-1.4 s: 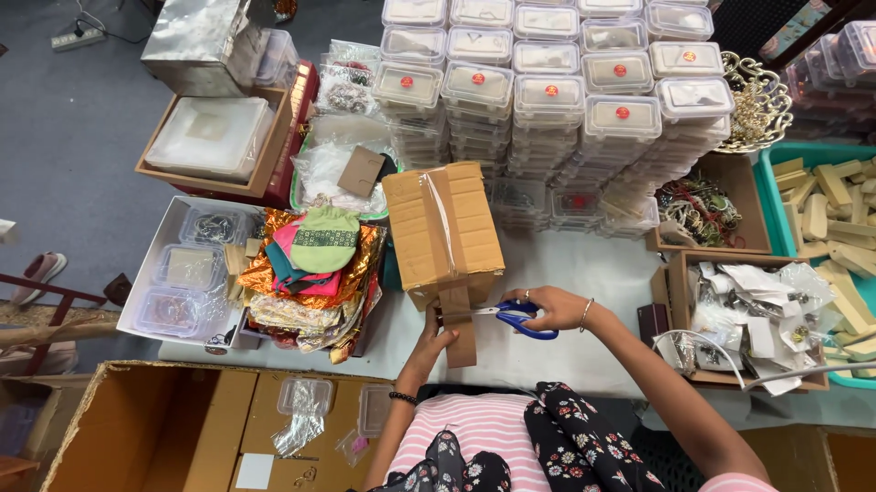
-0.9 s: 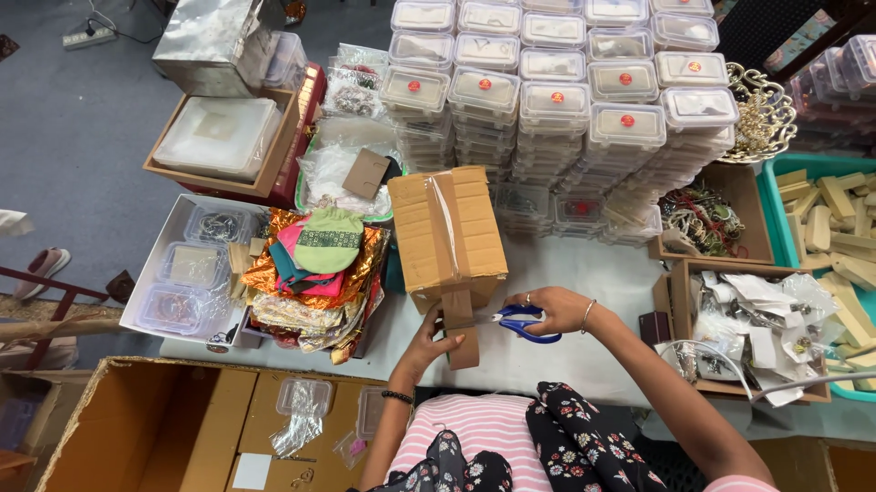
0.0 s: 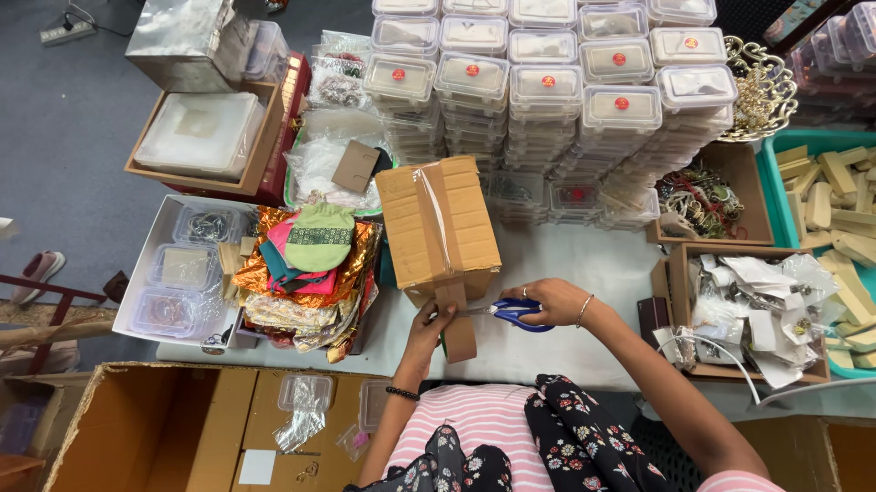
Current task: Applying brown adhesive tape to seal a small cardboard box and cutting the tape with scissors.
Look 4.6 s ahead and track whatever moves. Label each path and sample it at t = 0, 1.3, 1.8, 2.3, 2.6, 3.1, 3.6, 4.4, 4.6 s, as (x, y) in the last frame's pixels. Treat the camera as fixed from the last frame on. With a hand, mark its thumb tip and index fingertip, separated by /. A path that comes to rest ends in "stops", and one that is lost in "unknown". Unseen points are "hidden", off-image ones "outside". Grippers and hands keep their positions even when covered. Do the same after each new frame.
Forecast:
blue-handled scissors: (504, 310) (502, 311) (505, 314) (503, 311) (535, 319) (565, 295) (573, 302) stops
left hand: (453, 308)/(454, 303) (444, 306)/(442, 305) (446, 311)/(444, 308) (449, 311)/(438, 304) (446, 306)/(443, 305) (449, 312)/(447, 309) (447, 318)/(444, 313) (462, 341)/(443, 301) (466, 350)/(445, 301)
right hand: (523, 318)/(502, 296) (519, 320)/(500, 293) (523, 322)/(504, 298) (526, 318)/(506, 296) (550, 337)/(536, 312) (562, 307)/(556, 292) (461, 310)/(459, 309) (472, 330)/(472, 333) (476, 339)/(476, 340)

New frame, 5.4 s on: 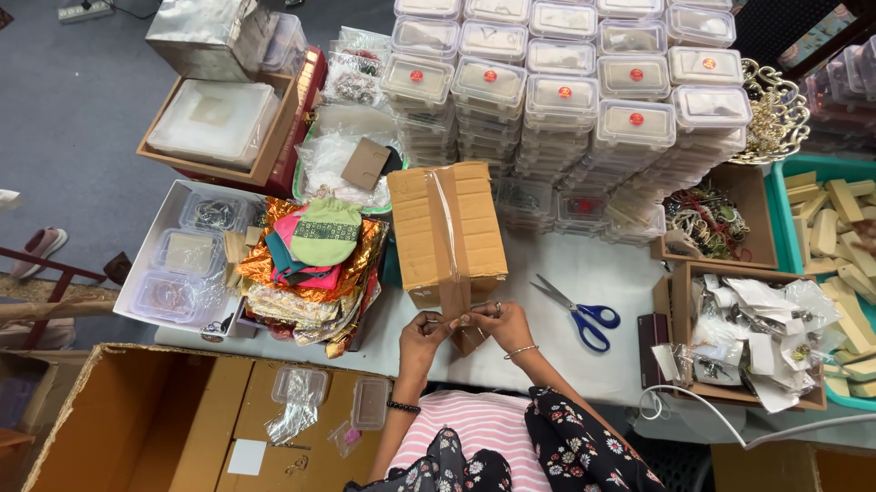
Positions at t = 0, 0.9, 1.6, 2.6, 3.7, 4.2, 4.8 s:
left hand: (453, 323)/(447, 320) (448, 322)/(440, 322) (444, 306)/(436, 305) (417, 311)/(389, 312) (440, 310)/(390, 288) (442, 306)/(374, 292) (445, 295)/(388, 278)
right hand: (467, 318)/(468, 317) (466, 317)/(470, 315) (460, 301)/(469, 297) (481, 299)/(517, 289) (449, 287)/(505, 263) (455, 295)/(499, 268) (458, 294)/(506, 263)

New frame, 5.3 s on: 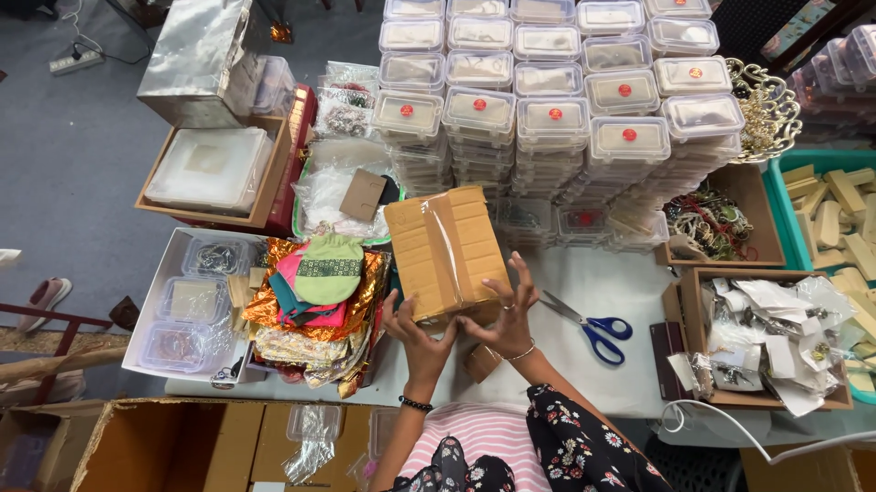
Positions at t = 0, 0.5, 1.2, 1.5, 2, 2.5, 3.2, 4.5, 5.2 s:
small cardboard box: (448, 258) (449, 259) (449, 265) (452, 265) (439, 257) (431, 265) (461, 263) (544, 306) (544, 306)
brown tape roll: (480, 362) (480, 362) (480, 362) (480, 362) (480, 362) (481, 362) (382, 272) (542, 277) (575, 314)
blue-handled scissors: (587, 324) (587, 324) (587, 324) (587, 324) (587, 324) (621, 326) (621, 315) stops
left hand: (458, 318)/(408, 298) (460, 320)/(415, 298) (427, 300)/(404, 264) (459, 233)/(434, 194) (382, 264)/(406, 249) (478, 386)/(450, 343) (413, 270)/(415, 257) (567, 303)/(546, 293) (585, 311)/(563, 294)
right hand: (461, 319)/(491, 280) (463, 316)/(487, 288) (480, 321)/(490, 293) (485, 321)/(492, 294) (532, 318)/(543, 293) (564, 298)/(572, 278) (515, 254)/(498, 238) (594, 271)/(601, 279) (635, 266)/(631, 266)

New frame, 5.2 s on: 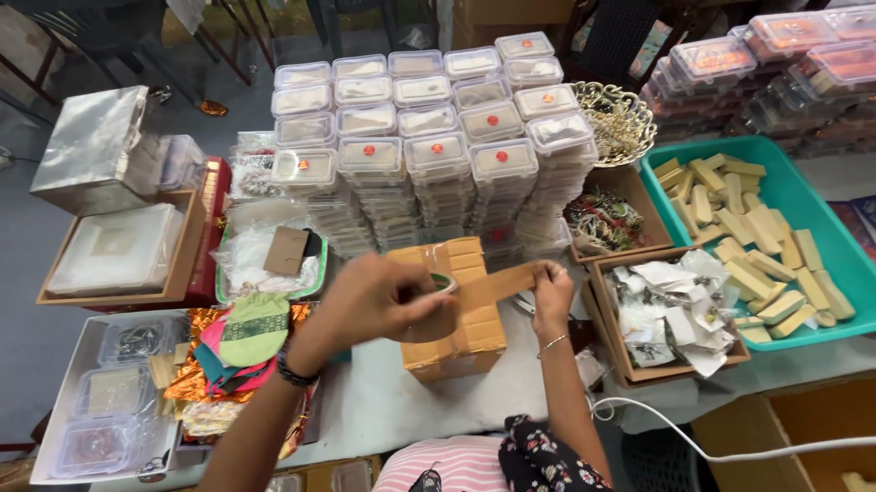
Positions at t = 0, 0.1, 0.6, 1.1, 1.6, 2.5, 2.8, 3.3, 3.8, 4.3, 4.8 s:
small cardboard box: (449, 317) (449, 317) (449, 317) (449, 317) (449, 317) (449, 317) (447, 302) (440, 303) (429, 301) (439, 298) (440, 295)
brown tape roll: (427, 307) (428, 311) (551, 225) (560, 243) (530, 246) (446, 267) (404, 287) (373, 302) (358, 302) (366, 303) (372, 305)
left hand: (445, 304)/(431, 295) (465, 275)/(440, 276) (582, 178)/(542, 169) (569, 201)/(531, 193) (529, 205)/(491, 198) (451, 222)/(419, 237) (408, 242)/(387, 253) (381, 266)/(371, 282) (368, 262)/(365, 284) (362, 255)/(375, 284) (339, 274)/(379, 299)
right hand: (538, 263)/(535, 264) (540, 274)/(536, 274) (505, 286)/(503, 287) (492, 292)/(492, 295) (529, 288)/(512, 275) (522, 288)/(501, 254) (504, 300)/(499, 257) (477, 324)/(504, 277) (438, 328)/(468, 271) (408, 350)/(435, 283) (421, 356)/(447, 292)

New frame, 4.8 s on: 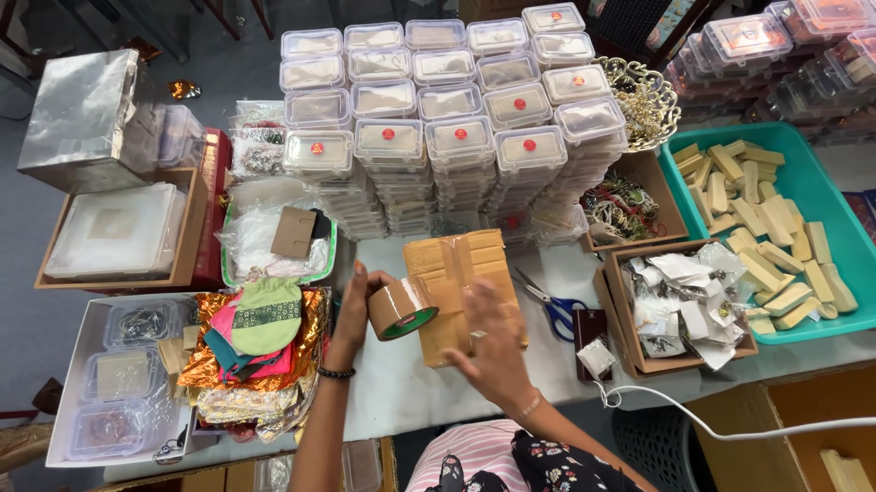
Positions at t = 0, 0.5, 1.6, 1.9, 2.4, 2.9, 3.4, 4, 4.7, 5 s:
small cardboard box: (463, 292) (473, 280) (475, 281) (476, 283) (471, 283) (467, 284) (466, 277) (471, 285) (438, 299) (444, 297)
brown tape roll: (401, 309) (433, 314) (386, 367) (391, 366) (375, 372) (394, 365) (408, 354) (415, 345) (451, 379) (454, 386)
left hand: (356, 265)/(394, 290) (386, 301)/(415, 313) (380, 345)/(372, 373) (380, 345)/(375, 371) (372, 344)/(364, 371) (386, 343)/(380, 365) (403, 329)/(395, 324) (420, 322)/(392, 276) (460, 373)/(456, 369) (463, 378)/(465, 389)
right hand: (441, 354)/(470, 290) (522, 277)/(513, 254) (459, 337)/(459, 273) (457, 336)/(458, 273) (453, 339)/(455, 275) (448, 346)/(450, 276) (444, 344)/(421, 309) (512, 316)/(552, 286) (440, 350)/(432, 292) (430, 346)/(418, 294)

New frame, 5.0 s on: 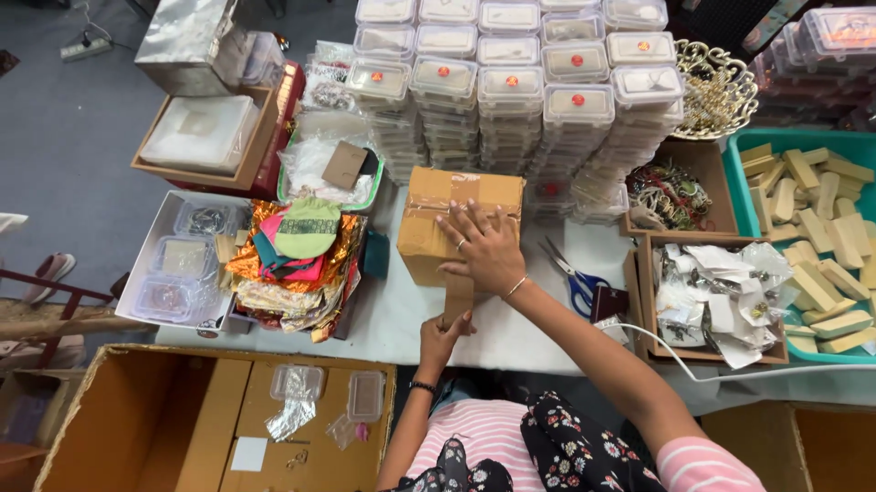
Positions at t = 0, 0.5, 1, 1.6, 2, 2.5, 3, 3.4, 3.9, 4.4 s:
blue-handled scissors: (576, 279) (576, 279) (576, 279) (573, 275) (561, 271) (565, 316) (542, 342) (510, 315) (507, 314) (506, 309)
left hand: (467, 313)/(468, 326) (457, 312)/(463, 332) (458, 305)/(460, 313) (460, 316)/(449, 299) (455, 310)/(458, 310) (459, 309)/(454, 306) (468, 317)/(463, 301) (466, 315)/(467, 314) stops
right hand: (440, 269)/(438, 217) (442, 265)/(438, 219) (528, 251)/(519, 230) (579, 291)/(585, 272) (579, 282)/(576, 269) (579, 314)/(564, 322) (549, 367)/(549, 332) (516, 340)/(516, 299) (518, 331)/(513, 296) (518, 324)/(515, 294)

